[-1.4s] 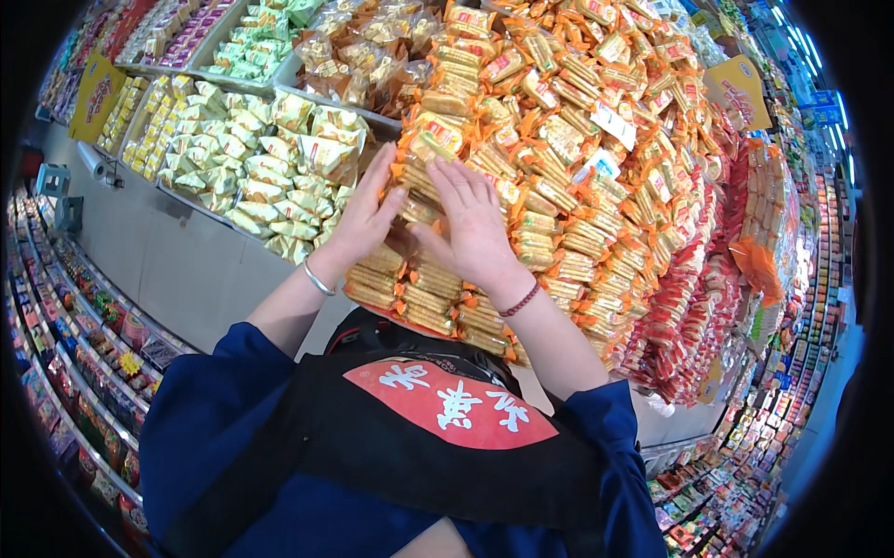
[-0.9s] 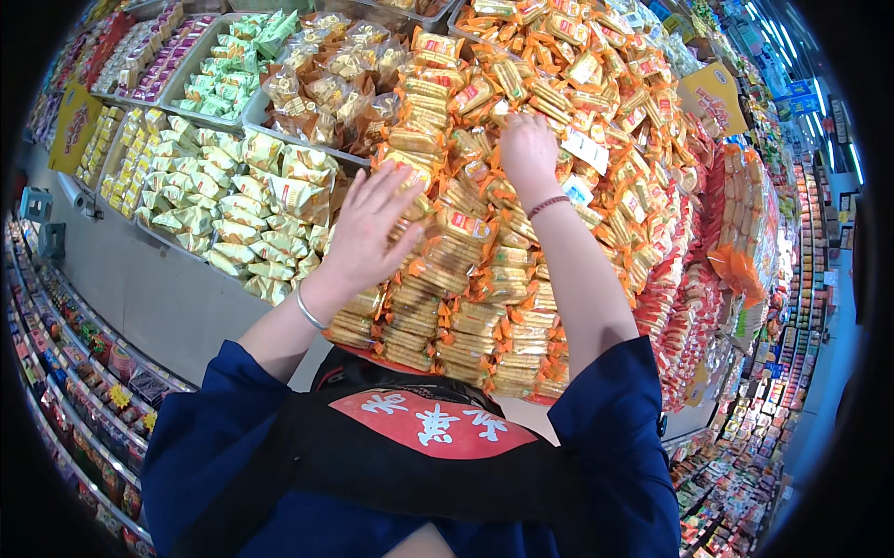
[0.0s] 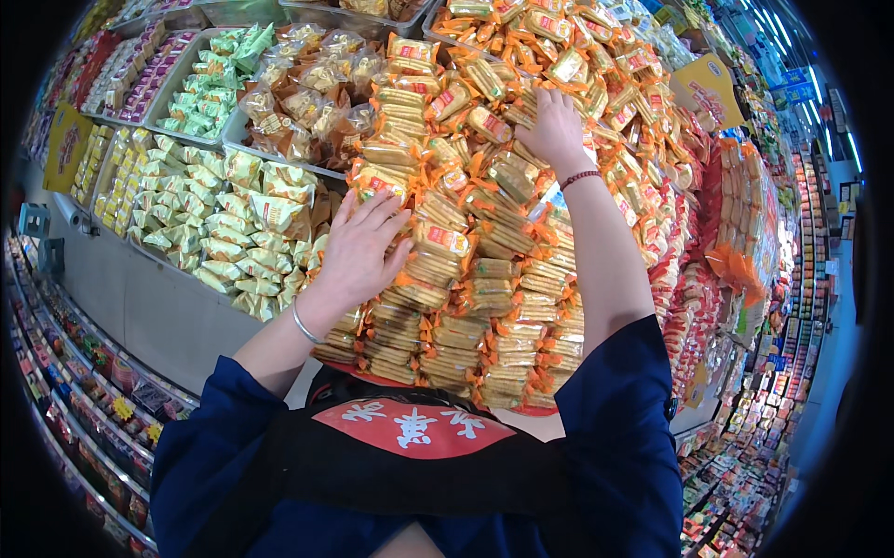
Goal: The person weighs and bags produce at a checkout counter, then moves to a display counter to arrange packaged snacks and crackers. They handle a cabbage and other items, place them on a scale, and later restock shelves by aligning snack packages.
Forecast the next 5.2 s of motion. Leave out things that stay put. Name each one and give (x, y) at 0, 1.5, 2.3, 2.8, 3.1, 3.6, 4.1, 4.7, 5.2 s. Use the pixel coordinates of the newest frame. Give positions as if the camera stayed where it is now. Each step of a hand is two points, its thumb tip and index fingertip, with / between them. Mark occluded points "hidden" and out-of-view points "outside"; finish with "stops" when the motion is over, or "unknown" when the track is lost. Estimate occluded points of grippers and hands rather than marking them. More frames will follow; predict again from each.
bunch of orange-edged cracker packs: hidden hidden (493, 77) (455, 97) (463, 99) (471, 120) (525, 152) (527, 167) (525, 169)
left hand: (406, 242)/(406, 213) (395, 234)/(398, 215) (407, 239)/(409, 217) (408, 237)/(411, 217) (410, 235)/(412, 214) (389, 87)/(378, 73) (403, 116)/(403, 89) (428, 80)/(422, 64) (432, 64)/(422, 48)
right hand: (520, 127)/(540, 88) (568, 192)/(590, 157) (493, 95)/(507, 79) (463, 99)/(459, 78) (465, 124)/(457, 97) (459, 136)/(463, 109) (504, 165)/(542, 144) (509, 174)/(548, 160) (507, 176)/(547, 161)

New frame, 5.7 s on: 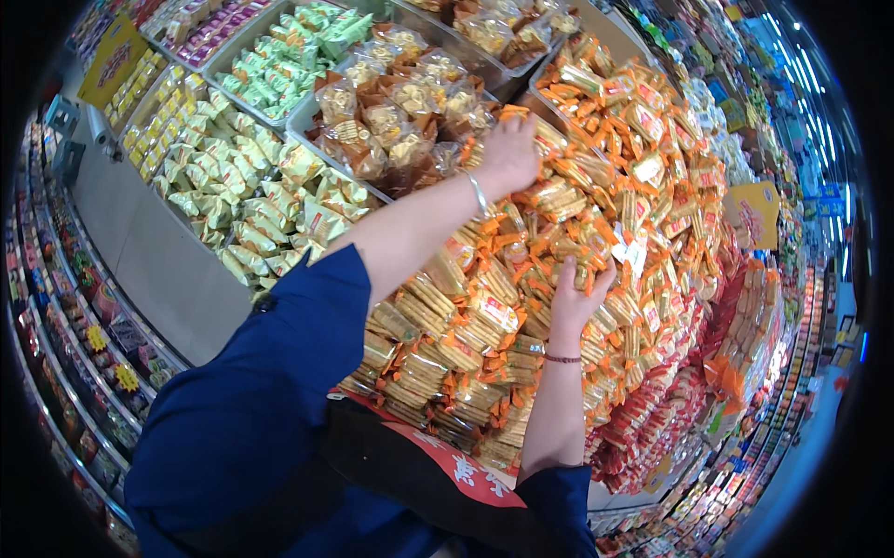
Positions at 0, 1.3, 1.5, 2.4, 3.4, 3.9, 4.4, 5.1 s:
bunch of orange-edged cracker packs: (584, 251) (555, 251) (523, 247) (498, 299) (433, 294) (458, 319) (498, 345) (503, 349)
left hand: (533, 149)/(528, 116) (550, 244)/(541, 188) (546, 249)/(535, 205) (514, 311)/(527, 290) (453, 296)/(457, 271) (471, 327)/(475, 292) (466, 279)/(480, 245) (453, 193)/(451, 187)
right hand: (569, 260)/(602, 252) (559, 259)/(566, 238) (550, 248)/(547, 221) (590, 319)/(589, 299) (511, 314)/(546, 294) (501, 334)/(488, 300) (487, 368)/(496, 323) (509, 366)/(503, 332)

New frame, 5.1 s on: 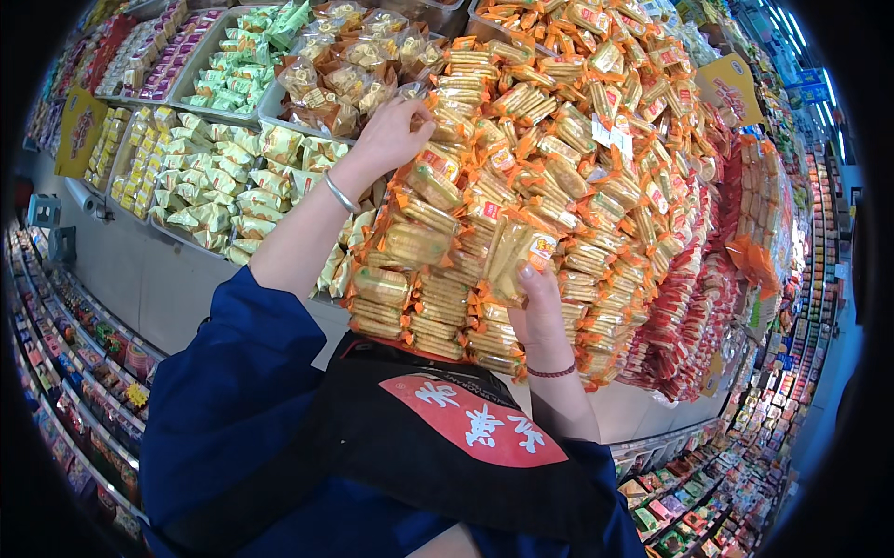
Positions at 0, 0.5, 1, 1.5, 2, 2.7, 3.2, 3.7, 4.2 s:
bunch of orange-edged cracker packs: (517, 257) (508, 250) (534, 233) (534, 236) (587, 213) (580, 221) (580, 221) (580, 221) hidden
orange-edged cracker pack: (439, 123) (452, 121) (454, 127) (453, 128) (448, 122) (444, 126) (434, 117) (447, 140) (448, 138)
orange-edged cracker pack: hidden hidden hidden hidden (491, 138) (487, 129) (484, 126) (498, 137) (512, 123)
left hand: (427, 125)/(424, 121) (469, 141)/(467, 133) (454, 146)/(458, 140) (467, 143)/(464, 116) (463, 140)/(454, 105) (448, 141)/(442, 110) (443, 128)/(433, 105) (455, 155)/(456, 125) (437, 118)/(438, 91)
right hand: (524, 264)/(511, 238) (523, 254)/(513, 230) (548, 238)/(539, 217) (546, 238)/(536, 219) (562, 216)/(614, 187) (471, 158)/(473, 151) (466, 151)/(465, 153) (517, 140)/(520, 141) (539, 115)/(546, 119)

